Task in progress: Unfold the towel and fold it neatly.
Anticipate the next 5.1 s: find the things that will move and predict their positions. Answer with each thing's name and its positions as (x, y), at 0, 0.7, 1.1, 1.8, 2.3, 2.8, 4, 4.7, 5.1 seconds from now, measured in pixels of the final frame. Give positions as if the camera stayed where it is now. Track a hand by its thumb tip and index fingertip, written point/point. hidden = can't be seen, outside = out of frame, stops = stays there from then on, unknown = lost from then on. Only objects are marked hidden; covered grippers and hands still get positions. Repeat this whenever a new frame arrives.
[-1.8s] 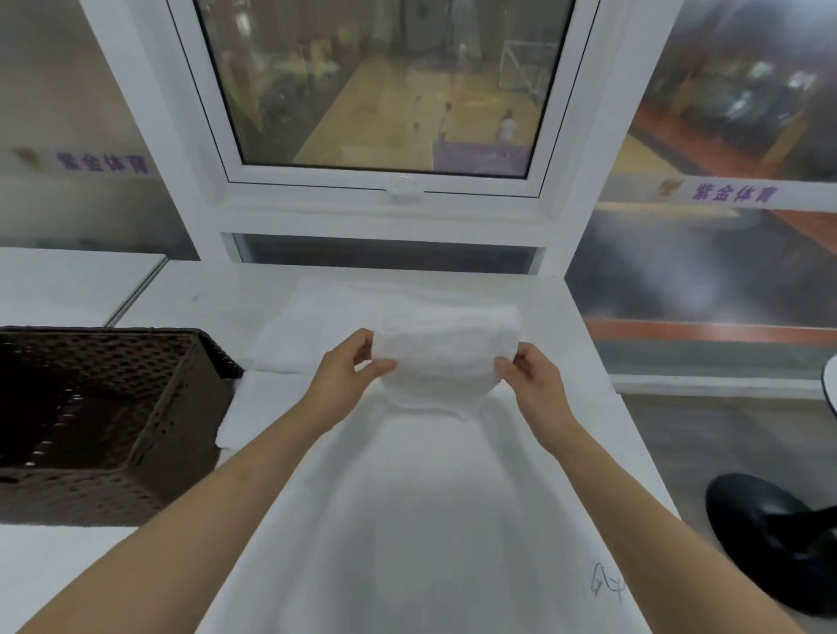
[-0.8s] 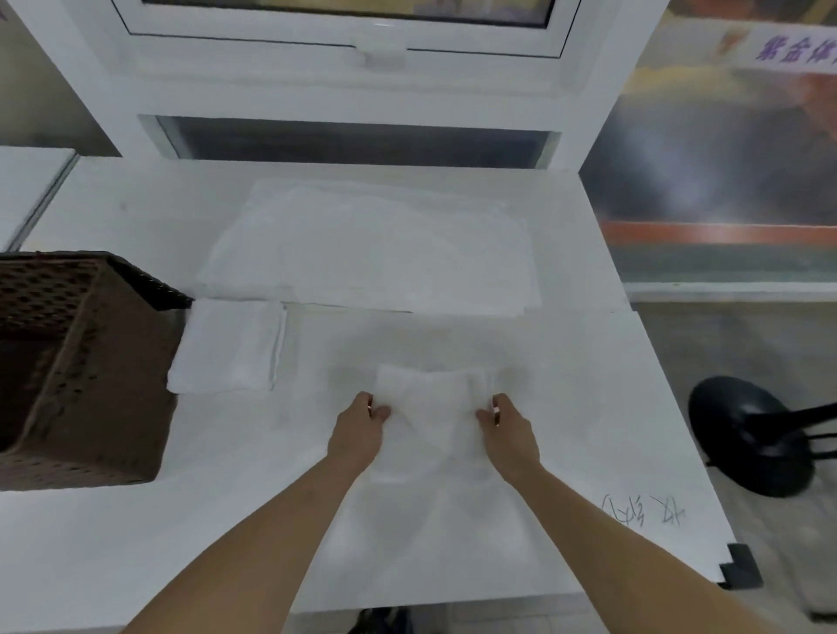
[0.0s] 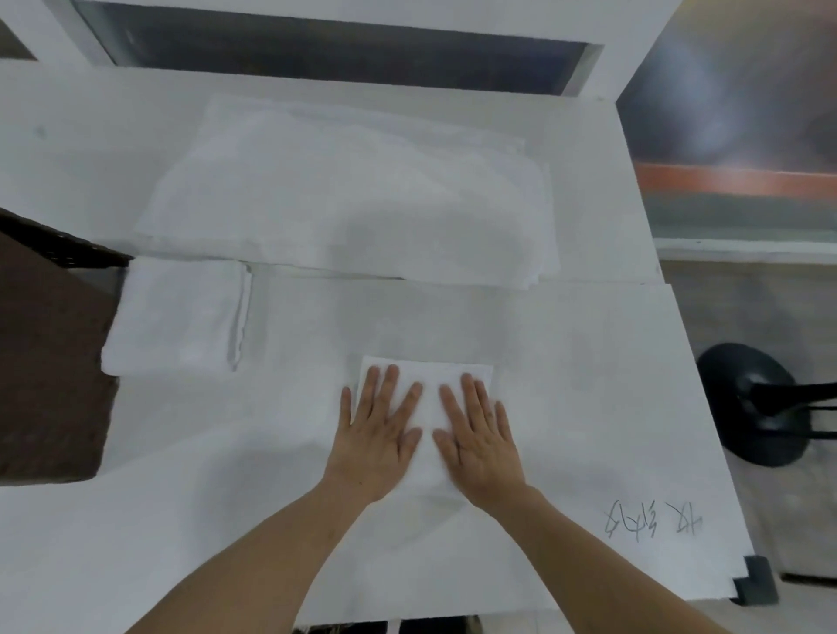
white towel: (425, 421) (357, 460) (242, 465) (178, 464) (182, 436) stops
white towel: (351, 196) (351, 196) (351, 196) (351, 196) (351, 196) (351, 196) (368, 174) (399, 103) (401, 6)
left hand: (414, 427)/(410, 381) (345, 471)/(331, 424) (206, 490)/(207, 456) (170, 476)/(171, 434) (349, 380)/(349, 349) (481, 289)/(485, 267) (511, 158)/(525, 150) unknown
right hand: (441, 431)/(450, 385) (393, 497)/(379, 424) (255, 498)/(255, 425) (244, 469)/(251, 429) (456, 369)/(454, 349) (558, 290)/(552, 279) (528, 220)/(566, 168) (483, 123)/(497, 157) unknown

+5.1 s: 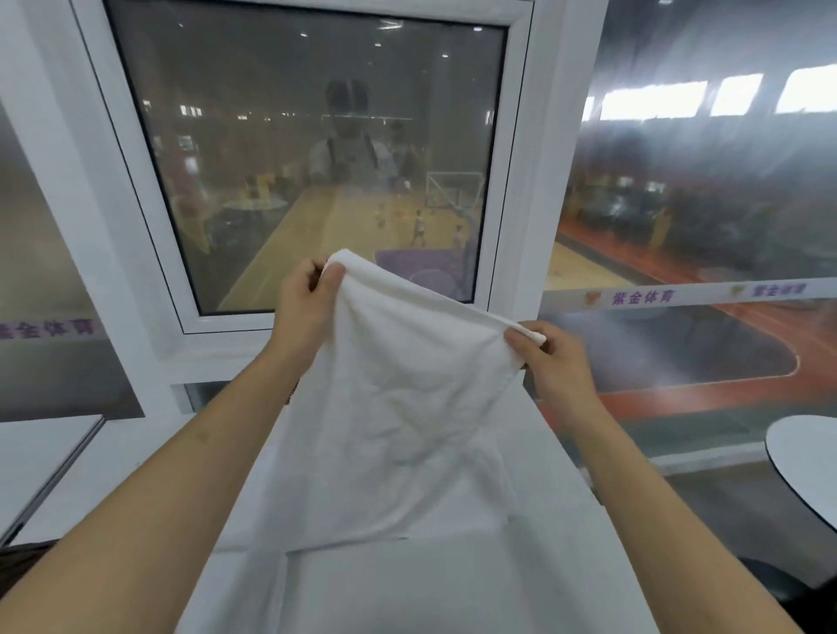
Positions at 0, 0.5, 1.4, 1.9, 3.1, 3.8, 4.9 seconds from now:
white towel: (399, 405) (426, 414) (460, 435) outside outside outside outside
left hand: (337, 265)/(339, 275) (344, 272)/(347, 281) (365, 336)/(372, 347) outside (403, 626)/(410, 633) (387, 565)/(386, 562) outside
right hand: (510, 334)/(507, 338) (495, 274)/(493, 283) (590, 328)/(580, 343) (709, 612)/outside (553, 596)/(570, 624) (502, 552)/(504, 547) outside

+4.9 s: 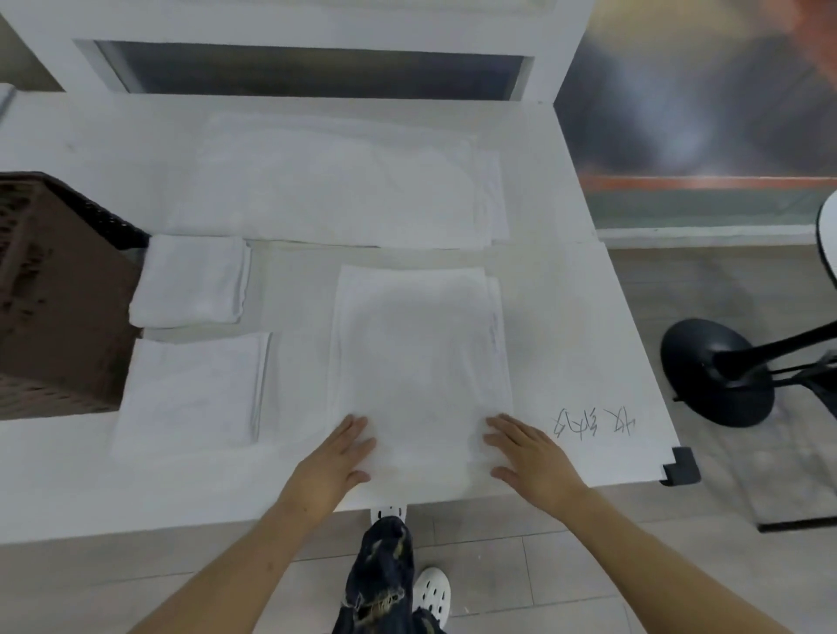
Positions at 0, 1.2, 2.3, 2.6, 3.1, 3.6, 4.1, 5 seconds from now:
white towel: (421, 373) (423, 378) (404, 358) (405, 351) (415, 352) (424, 359) (418, 301) (425, 334)
left hand: (365, 474)/(371, 439) (343, 326)/(348, 329) (363, 300)/(356, 306) (365, 289)/(360, 296) (375, 358)/(374, 336) (388, 320)/(383, 324) (405, 277)/(410, 254) (375, 371)/(376, 356)
right hand: (493, 469)/(488, 440) (512, 333)/(507, 330) (482, 323)/(481, 327) (457, 320)/(456, 310) (448, 348)/(449, 329) (451, 337)/(455, 321) (447, 251)/(430, 259) (470, 362)/(471, 357)

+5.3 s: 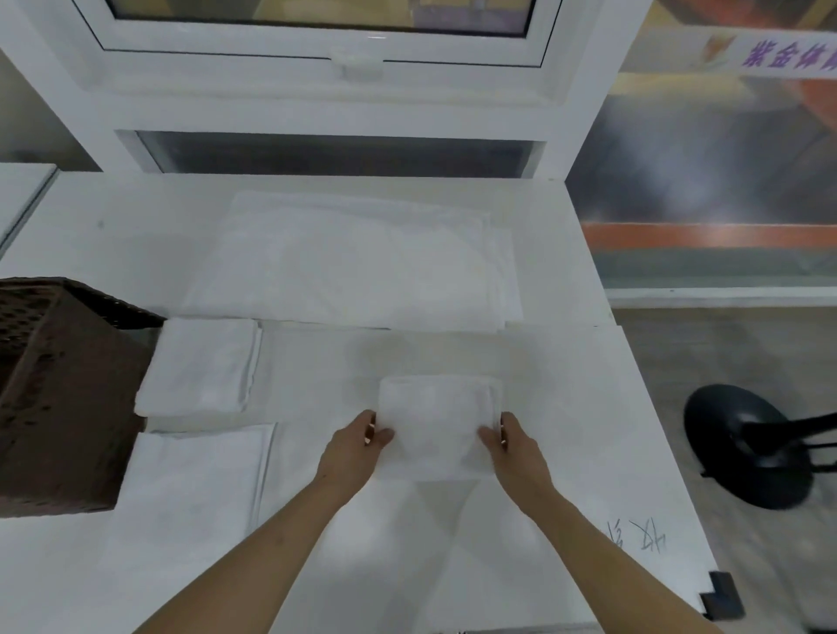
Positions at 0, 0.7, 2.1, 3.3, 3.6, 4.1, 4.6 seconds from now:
white towel: (438, 426) (430, 428) (304, 366) stops
left hand: (389, 427)/(379, 437) (425, 436)/(420, 401) (256, 446)/(233, 418) (470, 340)/(471, 320) (470, 329)/(471, 316) (469, 306)/(470, 309) (446, 241)/(465, 229)
right hand: (484, 428)/(497, 441) (448, 434)/(447, 399) (308, 382)/(315, 346) (514, 337)/(515, 318) (515, 336)/(515, 319) (517, 333)/(515, 319) (502, 278)/(508, 256)

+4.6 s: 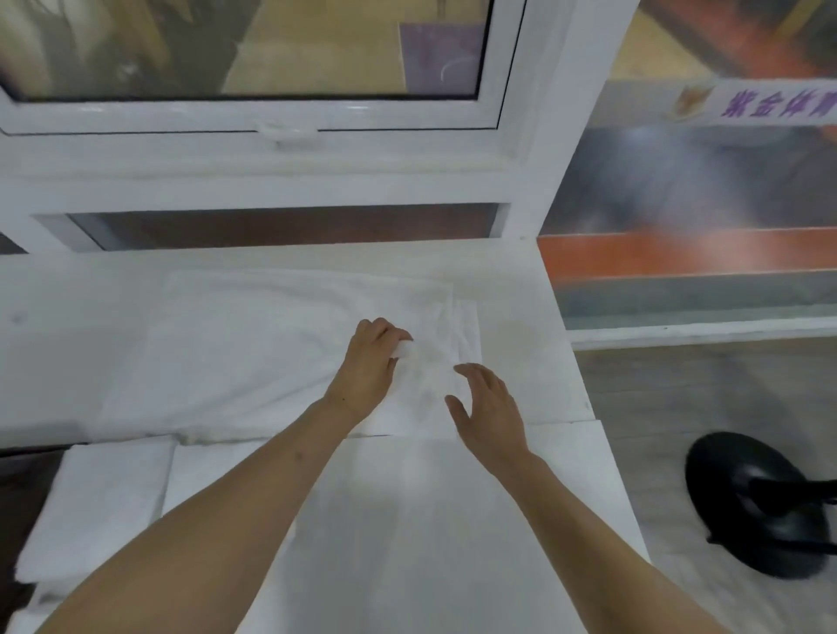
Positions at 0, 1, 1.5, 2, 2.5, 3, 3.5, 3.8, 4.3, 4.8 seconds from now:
white towel: (288, 356) (321, 302) (321, 272) (394, 359) outside outside outside outside outside outside
left hand: (382, 356)/(403, 341) outside outside outside outside outside outside outside (306, 555)/(313, 566) (300, 563)/(307, 555)
right hand: (450, 398)/(457, 368) (469, 164)/(455, 179) outside unknown

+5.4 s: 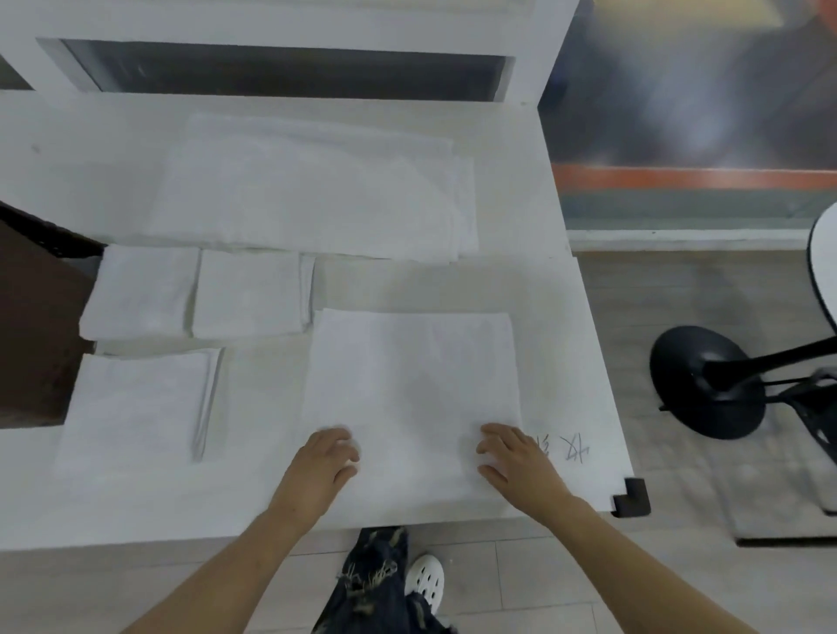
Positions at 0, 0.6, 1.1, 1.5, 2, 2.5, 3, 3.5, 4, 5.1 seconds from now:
white towel: (412, 399) (412, 403) (438, 407) (436, 383) (421, 376) (432, 387) (432, 393) (458, 346) (467, 224) (426, 349)
left hand: (351, 468)/(354, 462) (315, 492)/(327, 475) (335, 419)/(335, 407) (360, 334)/(361, 334) (373, 367)/(374, 356) (380, 379)/(375, 356) (400, 348)/(390, 352) (442, 319)/(444, 289) (417, 241)/(422, 219) (391, 339)/(370, 351)
right hand: (483, 467)/(483, 453) (506, 480)/(504, 477) (546, 428)/(546, 428) (538, 357)/(540, 359) (482, 362)/(474, 341) (472, 394)/(471, 370) (474, 403)/(471, 381) (489, 293)/(484, 289) (511, 245)/(515, 233) (466, 340)/(471, 353)

